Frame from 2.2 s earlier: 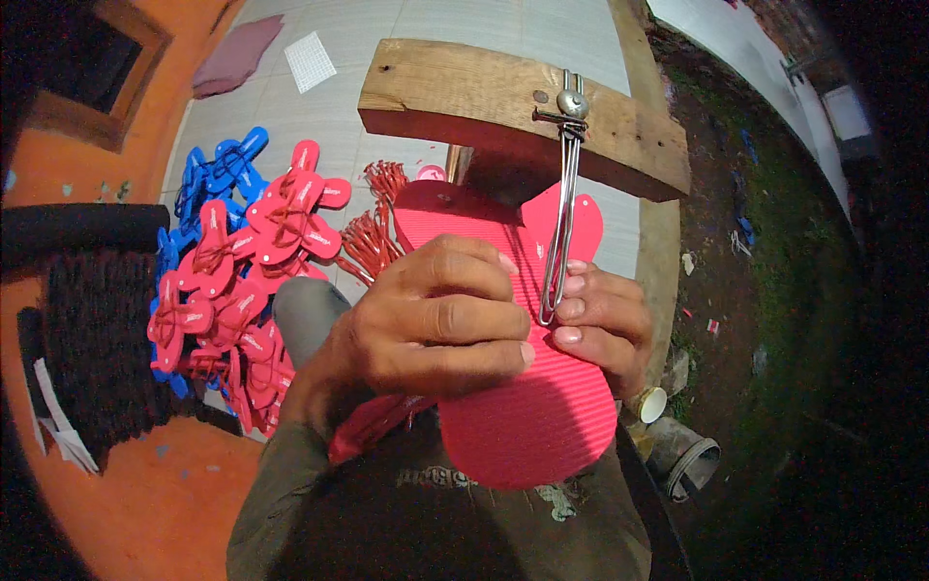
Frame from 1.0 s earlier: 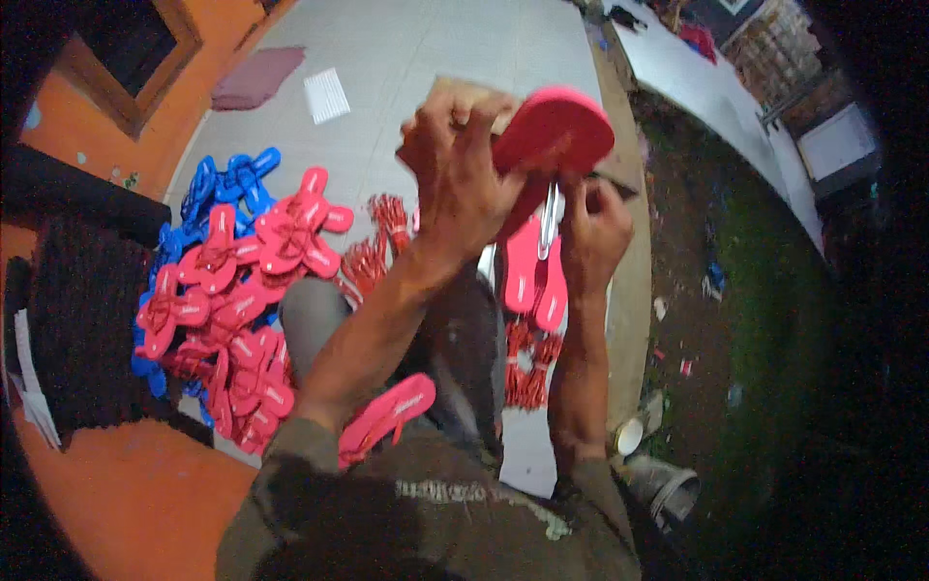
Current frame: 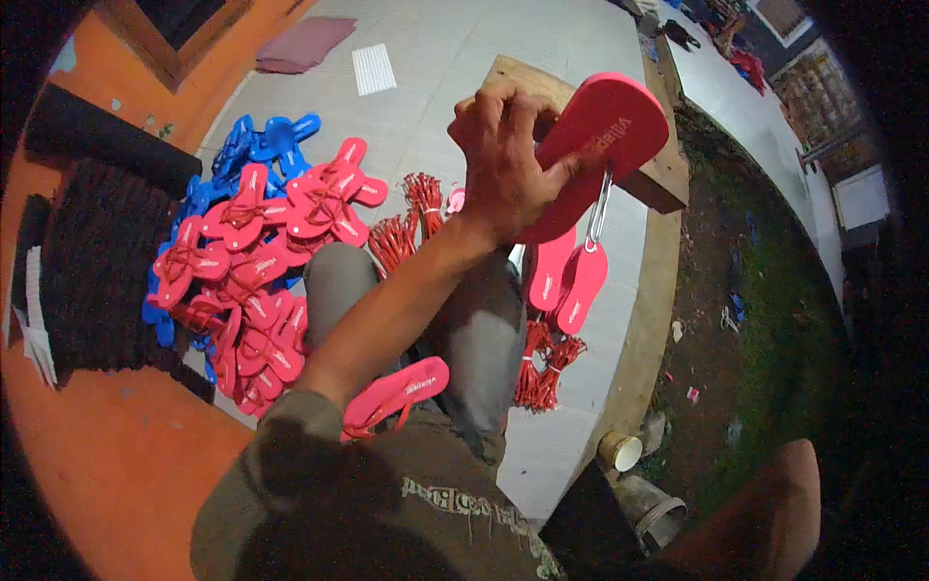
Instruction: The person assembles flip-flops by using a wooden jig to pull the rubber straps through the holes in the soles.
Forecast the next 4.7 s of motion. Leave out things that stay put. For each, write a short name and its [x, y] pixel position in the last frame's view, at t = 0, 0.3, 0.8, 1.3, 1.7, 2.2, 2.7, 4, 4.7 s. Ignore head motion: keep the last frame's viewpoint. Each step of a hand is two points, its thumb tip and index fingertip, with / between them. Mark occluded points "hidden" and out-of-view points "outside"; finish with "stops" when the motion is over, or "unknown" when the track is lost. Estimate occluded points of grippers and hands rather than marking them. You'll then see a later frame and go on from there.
pink flip-flop with red strap: [595, 153] [588, 156] [577, 155] [575, 157] [567, 161] [566, 169] [566, 169] [585, 169] [576, 177]
red rubber strap: hidden hidden hidden hidden [474, 259] [487, 279] [524, 294] [517, 268] [584, 264]
left hand: [582, 161]/[555, 114] [578, 164]/[547, 116] [570, 163]/[553, 110] [556, 159]/[546, 110] [486, 275]/[472, 268] [484, 302]/[480, 297] [523, 305]/[521, 292] [604, 113]/[584, 80] [629, 119]/[590, 108]
right hand: [678, 460]/[677, 430] [678, 456]/[686, 420] [832, 349]/[834, 289] [610, 157]/[632, 129] [613, 157]/[637, 131] [496, 284]/[504, 276] [527, 360]/[531, 331] [594, 240]/[584, 246] [592, 283]/[560, 268]

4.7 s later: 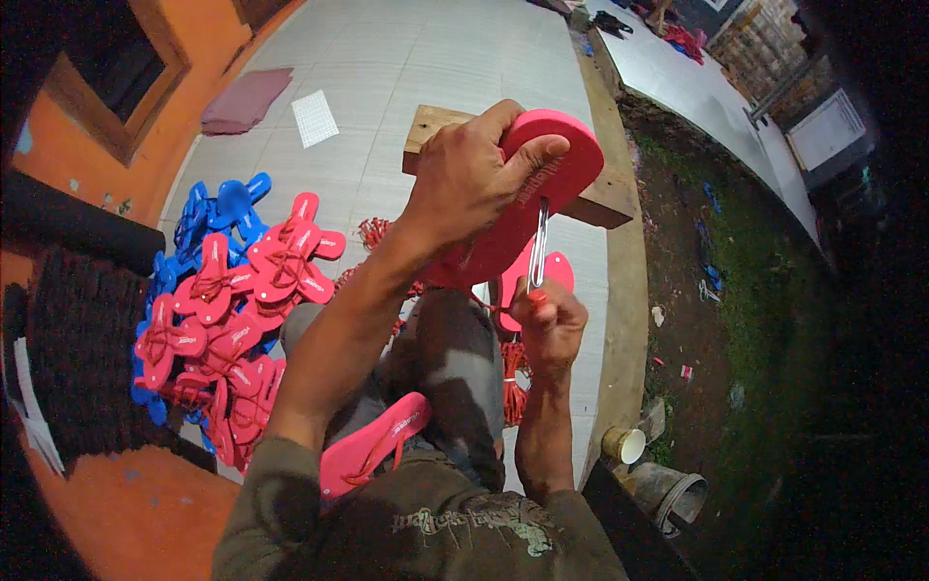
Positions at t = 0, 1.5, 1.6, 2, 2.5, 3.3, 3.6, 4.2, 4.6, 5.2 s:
pink flip-flop with red strap: [520, 203] [513, 249] [518, 248] [529, 388] [527, 385] [558, 231] [550, 238] [558, 234] [563, 269] [545, 359]
red rubber strap: [534, 298] [483, 333] [480, 341] [443, 414] [441, 394] [441, 263] [501, 311] [525, 279] hidden hidden
left hand: [558, 147]/[520, 140] [532, 212]/[520, 214] [536, 231]/[519, 229] [497, 421]/[490, 383] [504, 386]/[510, 351] [452, 251]/[454, 248] [512, 322]/[501, 310] [519, 288]/[498, 313] [550, 250]/[543, 226] [520, 348]/[534, 316]
right hand: [545, 315]/[514, 302] [570, 232]/[546, 223] [565, 242]/[546, 230] [511, 420]/[537, 379] [531, 388]/[553, 381] [566, 240]/[584, 211] [553, 246]/[571, 211] [552, 250]/[562, 214] [559, 290]/[575, 249] [548, 377]/[562, 350]

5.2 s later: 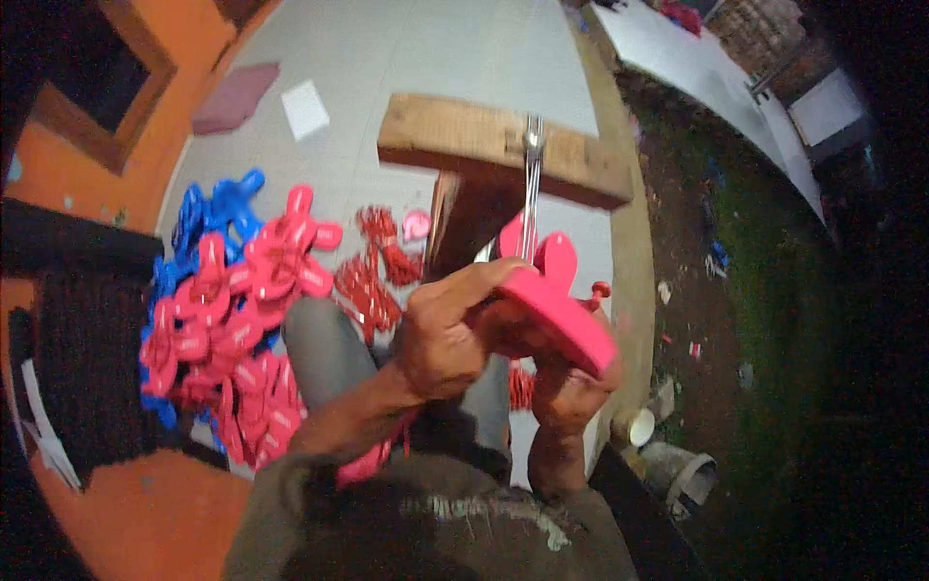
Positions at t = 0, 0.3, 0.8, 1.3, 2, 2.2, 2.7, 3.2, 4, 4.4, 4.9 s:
pink flip-flop with red strap: [549, 320] [509, 413] [491, 326] [489, 330] [247, 330] [344, 322] [438, 340] [475, 396] [198, 312] [211, 307] [211, 307]
pink flip-flop with red strap: [370, 459] [370, 459] [370, 459] [370, 459] [388, 413] [471, 417] [490, 420] [455, 401] [181, 306] [194, 300] [194, 300]
pink flip-flop sole: [514, 243] [514, 243] [514, 243] [514, 243] [514, 243] [514, 243] [514, 243] [514, 243] [514, 243] [527, 268] [487, 325]
red rubber strap: hidden hidden [432, 345] [482, 361] [228, 358] [318, 343] [433, 356] [464, 399] hidden hidden hidden
left hand: [518, 300]/[532, 265] [459, 411]/[466, 374] [484, 386]/[466, 381] [402, 379]/[387, 347] [160, 368]/[175, 338] [232, 305]/[248, 287] [398, 295]/[407, 288] [413, 363]/[421, 347] [171, 357]/[169, 350] [353, 337]/[354, 328] [478, 349]/[476, 321]
right hand: [550, 333]/[564, 304] [497, 414]/[491, 387] [504, 356]/[503, 337] [568, 326]/[551, 300] [417, 406]/[417, 368] [510, 394]/[530, 349] [518, 410]/[529, 388] [508, 382]/[520, 359] [509, 287]/[521, 281] [521, 298]/[548, 288] [509, 351]/[521, 315]

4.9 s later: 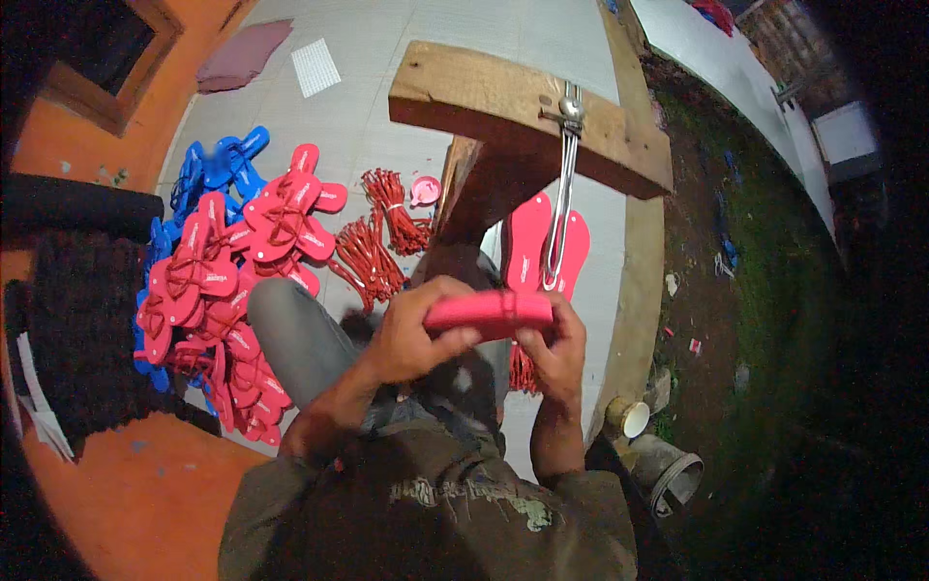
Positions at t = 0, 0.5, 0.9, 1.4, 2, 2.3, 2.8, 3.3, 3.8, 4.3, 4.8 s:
pink flip-flop sole: [491, 314] [529, 264] [551, 198] [539, 165] stops
pink flip-flop sole: [568, 256] [568, 256] [567, 254] [567, 252] [492, 349] [502, 339] [530, 318] [557, 168] [544, 172] stops
red rubber strap: hidden hidden hidden hidden hidden hidden hidden hidden hidden [363, 276] [447, 355]
red rubber strap: hidden hidden hidden hidden hidden hidden hidden hidden hidden [357, 272] [442, 363]
left hand: [478, 335]/[477, 304] [493, 333]/[517, 304] [544, 209]/[493, 141] [401, 294]/[376, 276] [497, 317]/[491, 294] [493, 349]/[494, 316] [512, 343]/[536, 321] [509, 142]/[446, 100] [369, 232]/[358, 236] [367, 265]/[367, 273] [386, 338]/[372, 318]
right hand: [511, 338]/[525, 300] [585, 356]/[569, 324] [568, 213]/[659, 183] [557, 267]/[591, 266] [514, 359]/[553, 320] [515, 352]/[523, 319] [571, 364]/[572, 334] [575, 173]/[679, 158] [533, 300]/[535, 294] [460, 284]/[463, 275] [431, 288]/[424, 280]

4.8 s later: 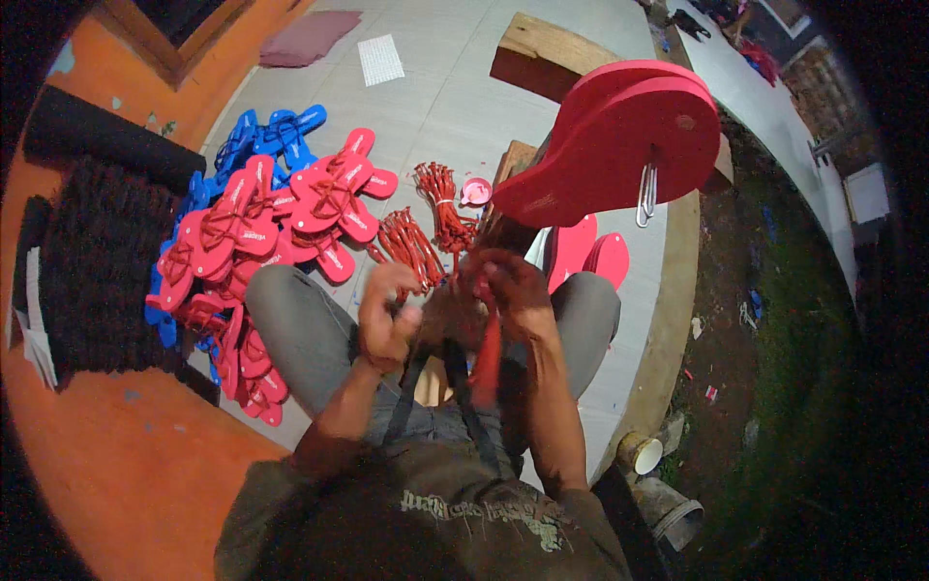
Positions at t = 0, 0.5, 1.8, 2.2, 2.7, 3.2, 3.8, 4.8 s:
red rubber strap: [488, 341] [473, 342] [478, 272] [477, 314] [504, 322] [481, 325] [522, 281] [615, 230]
red rubber strap: [482, 349] [458, 334] [465, 279] [459, 314] [451, 312] [457, 319] [447, 338] [456, 300]
left hand: [431, 309]/[420, 285] [447, 340]/[441, 320] [461, 282]/[456, 278] [477, 287]/[479, 300] [475, 281]/[475, 296] [477, 285]/[480, 297] [496, 327]/[488, 329] [488, 281]/[486, 278]
right hand: [484, 268]/[476, 261] [496, 364]/[494, 357] [488, 272]/[490, 269] [504, 277]/[497, 279] [508, 290]/[496, 295] [504, 287]/[489, 282] [537, 287]/[537, 270] [626, 223]/[612, 238]

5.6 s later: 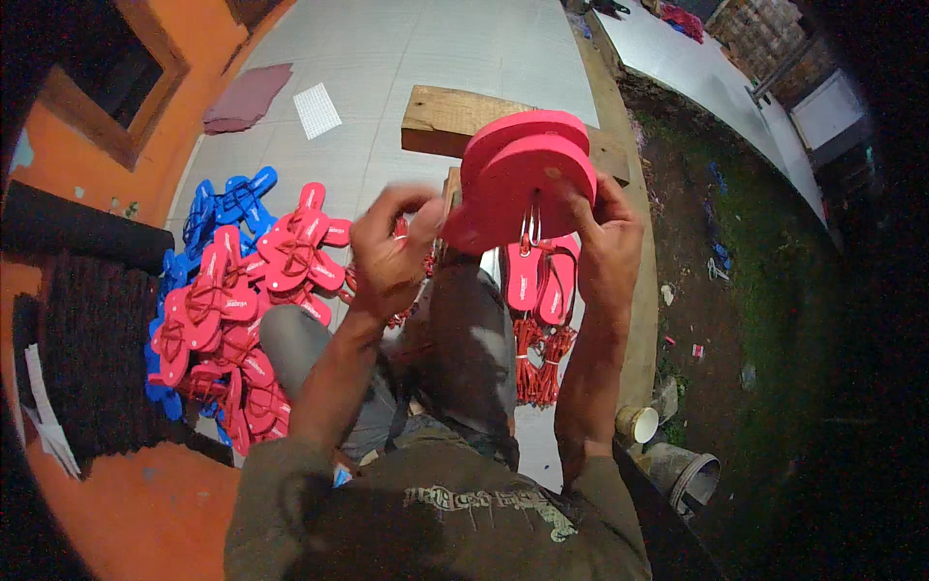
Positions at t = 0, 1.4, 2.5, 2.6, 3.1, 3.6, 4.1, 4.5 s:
pink flip-flop sole: [523, 192] [468, 317] [478, 328] [479, 333] [461, 350] [472, 357] [480, 357] [469, 370]
left hand: [450, 210]/[446, 204] [463, 326]/[455, 306] [474, 335]/[466, 321] [475, 339]/[468, 325] [458, 353]/[453, 340] [467, 367]/[466, 344] [471, 371]/[467, 347] [461, 370]/[457, 352]
right hand: [557, 201]/[563, 182] [477, 322]/[485, 302] [492, 348]/[483, 349] [491, 349]/[484, 351] [477, 354]/[472, 360] [487, 365]/[479, 362] [496, 357]/[507, 344] [471, 371]/[488, 353]

